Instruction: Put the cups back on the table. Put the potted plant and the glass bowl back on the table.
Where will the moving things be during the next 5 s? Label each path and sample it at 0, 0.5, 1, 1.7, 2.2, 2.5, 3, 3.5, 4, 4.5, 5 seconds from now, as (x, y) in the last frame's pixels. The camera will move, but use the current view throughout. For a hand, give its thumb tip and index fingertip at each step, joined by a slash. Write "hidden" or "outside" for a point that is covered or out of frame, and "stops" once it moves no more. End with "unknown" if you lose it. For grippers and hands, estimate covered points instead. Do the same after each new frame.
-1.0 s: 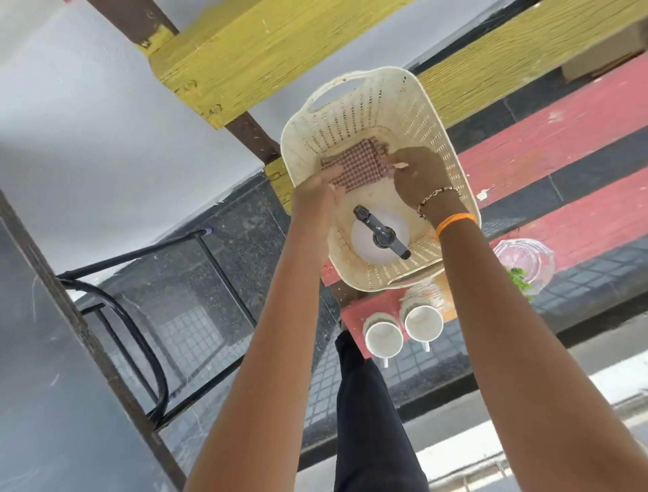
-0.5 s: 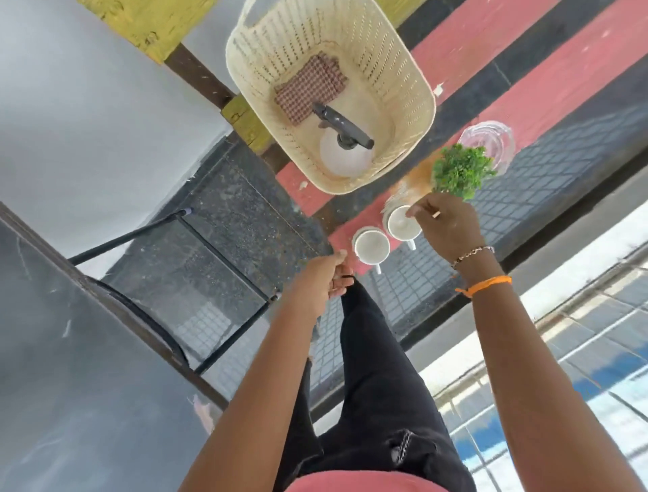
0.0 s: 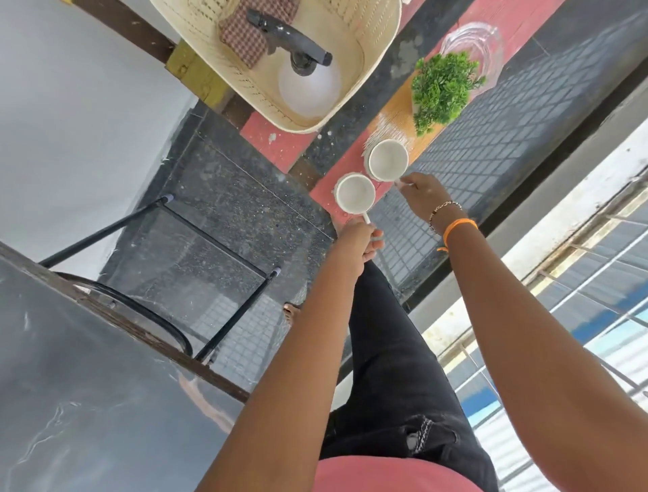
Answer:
stack of white cups: (354, 194) (311, 201) (16, 392) outside outside outside outside outside outside stops
stack of white cups: (387, 160) (357, 180) (22, 353) outside outside outside outside outside stops
left hand: (369, 227)/(373, 220) (304, 219)/(317, 231) (36, 431)/(55, 453) outside outside outside outside outside outside outside outside
right hand: (397, 182)/(395, 190) (355, 199)/(355, 214) (31, 401)/(65, 421) outside outside outside outside outside outside outside outside

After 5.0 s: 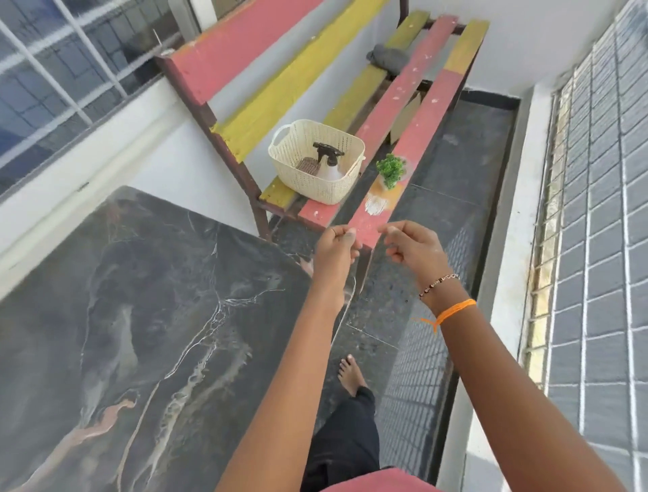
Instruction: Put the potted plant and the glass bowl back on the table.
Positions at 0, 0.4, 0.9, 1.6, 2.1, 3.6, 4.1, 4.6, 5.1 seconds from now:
small green potted plant: (391, 170) (391, 170) (391, 170) (393, 171) (386, 172) (113, 302) (47, 263) (44, 260) (29, 264)
clear glass bowl: (398, 164) (398, 164) (398, 164) (398, 169) (402, 166) (174, 261) (111, 240) (104, 242) (77, 245)
left hand: (351, 231)/(358, 230) (381, 171)/(388, 171) (404, 175)/(378, 166) (395, 179)/(384, 169) (392, 182)/(380, 175) (138, 316)/(100, 317) (63, 286)/(37, 273) (58, 280)/(21, 265) (13, 315)/outside
right hand: (388, 229)/(376, 233) (421, 174)/(412, 171) (418, 163)/(411, 166) (407, 173)/(410, 171) (410, 174)/(419, 167) (191, 256)/(202, 247) (131, 238)/(139, 233) (127, 242)/(130, 237) (90, 255)/(92, 257)

